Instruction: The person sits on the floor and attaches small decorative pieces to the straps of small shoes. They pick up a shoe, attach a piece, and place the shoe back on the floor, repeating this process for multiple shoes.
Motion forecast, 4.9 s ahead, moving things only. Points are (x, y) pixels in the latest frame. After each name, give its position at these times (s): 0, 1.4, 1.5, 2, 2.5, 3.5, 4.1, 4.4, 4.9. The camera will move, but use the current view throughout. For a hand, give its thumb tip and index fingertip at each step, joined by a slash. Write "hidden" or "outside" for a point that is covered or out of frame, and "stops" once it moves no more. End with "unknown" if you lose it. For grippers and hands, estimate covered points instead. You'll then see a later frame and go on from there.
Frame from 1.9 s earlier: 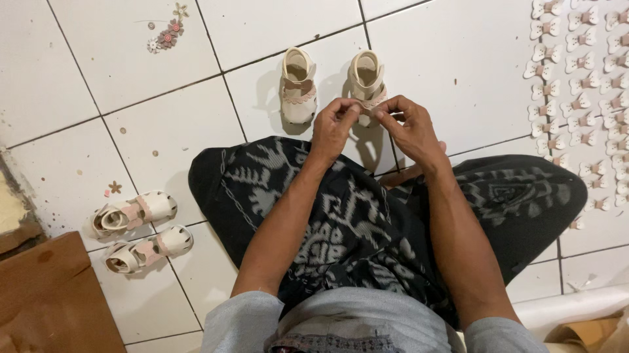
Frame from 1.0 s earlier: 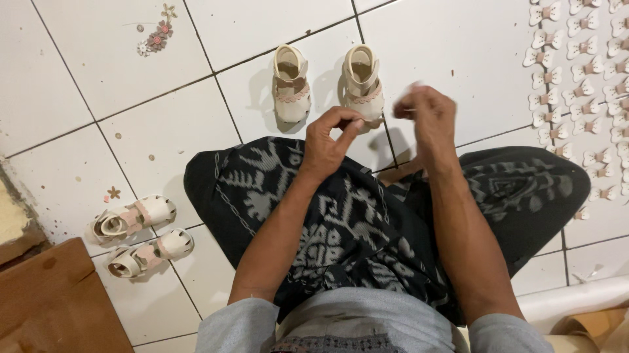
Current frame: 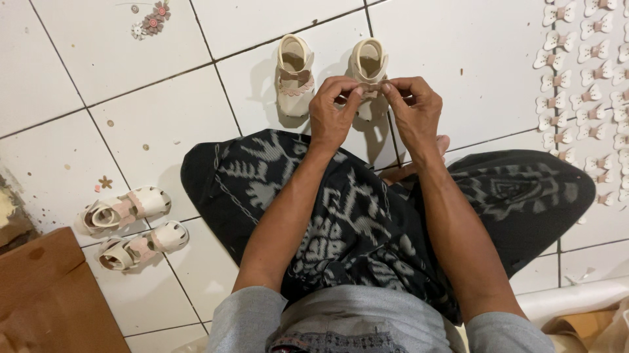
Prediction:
cream toddler sandal with pink trim: (370, 75) (369, 82) (371, 82) (369, 149) (379, 170) (379, 159) (377, 164) (378, 160) (405, 109)
small pink and white butterfly bow: (371, 88) (368, 80) (371, 70) (376, 153) (388, 182) (386, 165) (397, 170) (383, 149) (416, 102)
left hand: (360, 90)/(358, 86) (342, 88)/(349, 86) (341, 90)/(348, 88) (338, 122)/(377, 119) (349, 142)/(378, 137) (353, 139)/(360, 119) (348, 154)/(357, 119) (345, 137)/(387, 135) (328, 101)/(279, 82)
right hand: (384, 86)/(389, 85) (378, 103)/(390, 98) (385, 102)/(394, 97) (406, 186)/(414, 144) (394, 196)/(395, 178) (404, 199)/(410, 166) (400, 179)/(450, 133) (423, 185)/(433, 160) (392, 144)/(426, 106)

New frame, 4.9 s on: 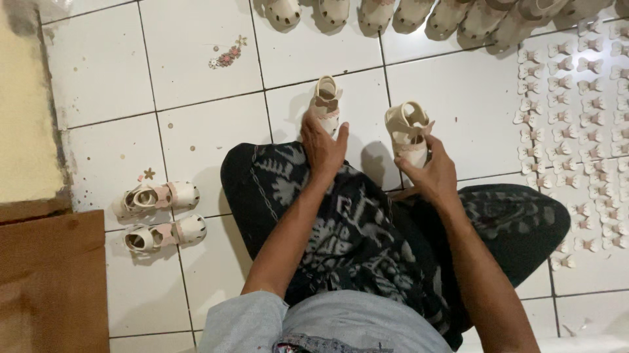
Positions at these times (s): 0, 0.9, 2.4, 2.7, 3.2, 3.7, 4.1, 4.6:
cream toddler sandal with pink trim: (410, 135) (403, 136) (392, 140) (392, 140) (184, 46) (121, 158) hidden hidden
cream toddler sandal with pink trim: (325, 108) (352, 131) (339, 132) (340, 131) (220, 101) (174, 164) stops
left hand: (349, 125)/(314, 106) (339, 151)/(341, 118) (374, 146)/(386, 123) (369, 155)/(379, 145) (211, 75)/(194, 74) (140, 143)/(143, 150) (165, 141)/(145, 138) (161, 139)/(137, 133)
right hand: (398, 161)/(426, 137) (407, 158)/(418, 127) (391, 158)/(399, 131) (392, 159)/(401, 129) (401, 143)/(427, 117) (398, 144)/(419, 120) (399, 144)/(417, 127) (407, 143)/(417, 150)

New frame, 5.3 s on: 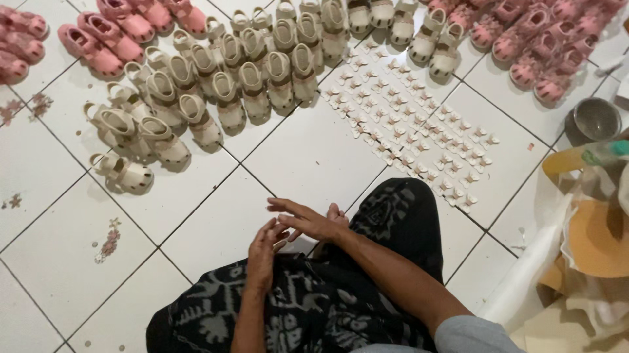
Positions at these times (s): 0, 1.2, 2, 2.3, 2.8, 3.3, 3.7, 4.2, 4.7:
cream toddler sandal with pink trim: (445, 53) (445, 53) (445, 53) (445, 53) (445, 53) (445, 53) (449, 49) (431, 87) (271, 210)
left hand: (269, 230)/(275, 219) (262, 236)/(266, 231) (266, 236)/(275, 226) (258, 236)/(258, 232) (272, 201)/(270, 203) (302, 203)/(277, 183) (294, 204)/(275, 186) (292, 205)/(279, 185) (259, 233)/(269, 223)
right hand: (281, 218)/(270, 201) (278, 207)/(264, 234) (278, 211)/(274, 244) (275, 214)/(262, 234) (302, 187)/(304, 201) (433, 82)/(460, 75) (434, 66)/(478, 50) (423, 107)/(445, 99) (282, 230)/(290, 197)

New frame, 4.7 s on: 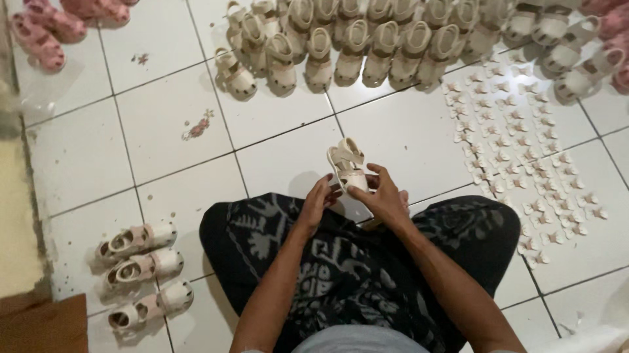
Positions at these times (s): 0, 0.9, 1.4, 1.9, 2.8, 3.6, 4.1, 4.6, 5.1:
cream toddler sandal with pink trim: (349, 167) (327, 166) (318, 156) stops
left hand: (324, 183)/(334, 179) (309, 162)/(323, 157) (333, 176)/(339, 174) (411, 203)/(413, 202) (403, 208)/(402, 201) (406, 204)/(401, 199) (417, 206)/(413, 197) (444, 250)/(451, 226) (451, 248)/(454, 218)
right hand: (350, 189)/(369, 164) (349, 191)/(351, 185) (343, 191)/(346, 185) (344, 190)/(346, 182) (339, 189)/(339, 180) (338, 189)/(338, 180) (347, 186)/(348, 172) (551, 240)/(546, 230) (602, 206)/(615, 218)

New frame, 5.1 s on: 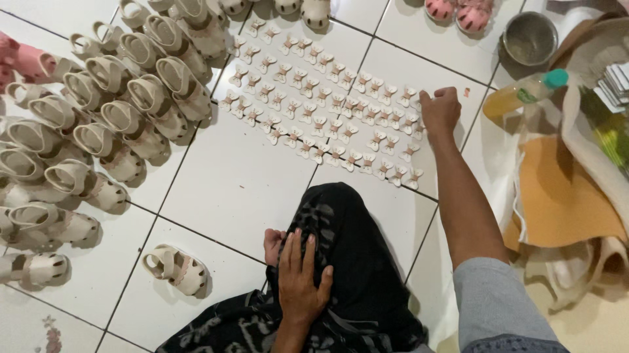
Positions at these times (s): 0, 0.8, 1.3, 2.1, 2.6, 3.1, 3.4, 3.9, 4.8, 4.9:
small pink and white butterfly bow: (424, 99) (409, 103) (212, 252) (181, 285) (179, 287) (173, 280) (174, 278) stops
left hand: (329, 264)/(310, 236) (331, 270)/(317, 240) (199, 306)/(186, 297) (184, 291)/(182, 281) (177, 289)/(179, 283) (166, 288)/(168, 284) (166, 285)/(167, 284) (170, 283)/(169, 282) stops
right hand: (421, 92)/(438, 92) (419, 104)/(420, 92) (223, 247)/(220, 243) (187, 283)/(189, 278) (182, 279)/(184, 276) (178, 273)/(180, 267) (178, 268)/(185, 262) stops

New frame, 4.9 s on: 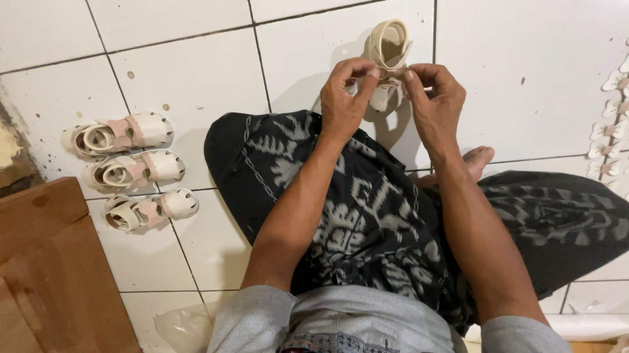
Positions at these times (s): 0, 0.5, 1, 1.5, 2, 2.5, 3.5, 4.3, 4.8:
cream toddler sandal with pink trim: (387, 65) (389, 90) (401, 161) (412, 187) (417, 188) (416, 177) (421, 186) (392, 129) (376, 40)
small pink and white butterfly bow: (390, 75) (396, 78) (413, 177) (418, 207) (427, 207) (438, 213) (425, 192) (397, 121) (385, 30)
left hand: (373, 74)/(371, 69) (352, 76)/(380, 80) (372, 131)/(411, 125) (387, 151)/(420, 147) (397, 158)/(426, 150) (388, 171)/(405, 130) (395, 146)/(426, 149) (369, 99)/(405, 104) (395, 92)/(373, 34)
right hand: (408, 72)/(409, 70) (401, 119)/(409, 104) (426, 219)/(433, 173) (422, 225)/(421, 207) (440, 232)/(436, 203) (441, 227)/(522, 182) (435, 215)/(434, 196) (419, 161)/(416, 149) (425, 154)/(420, 150)

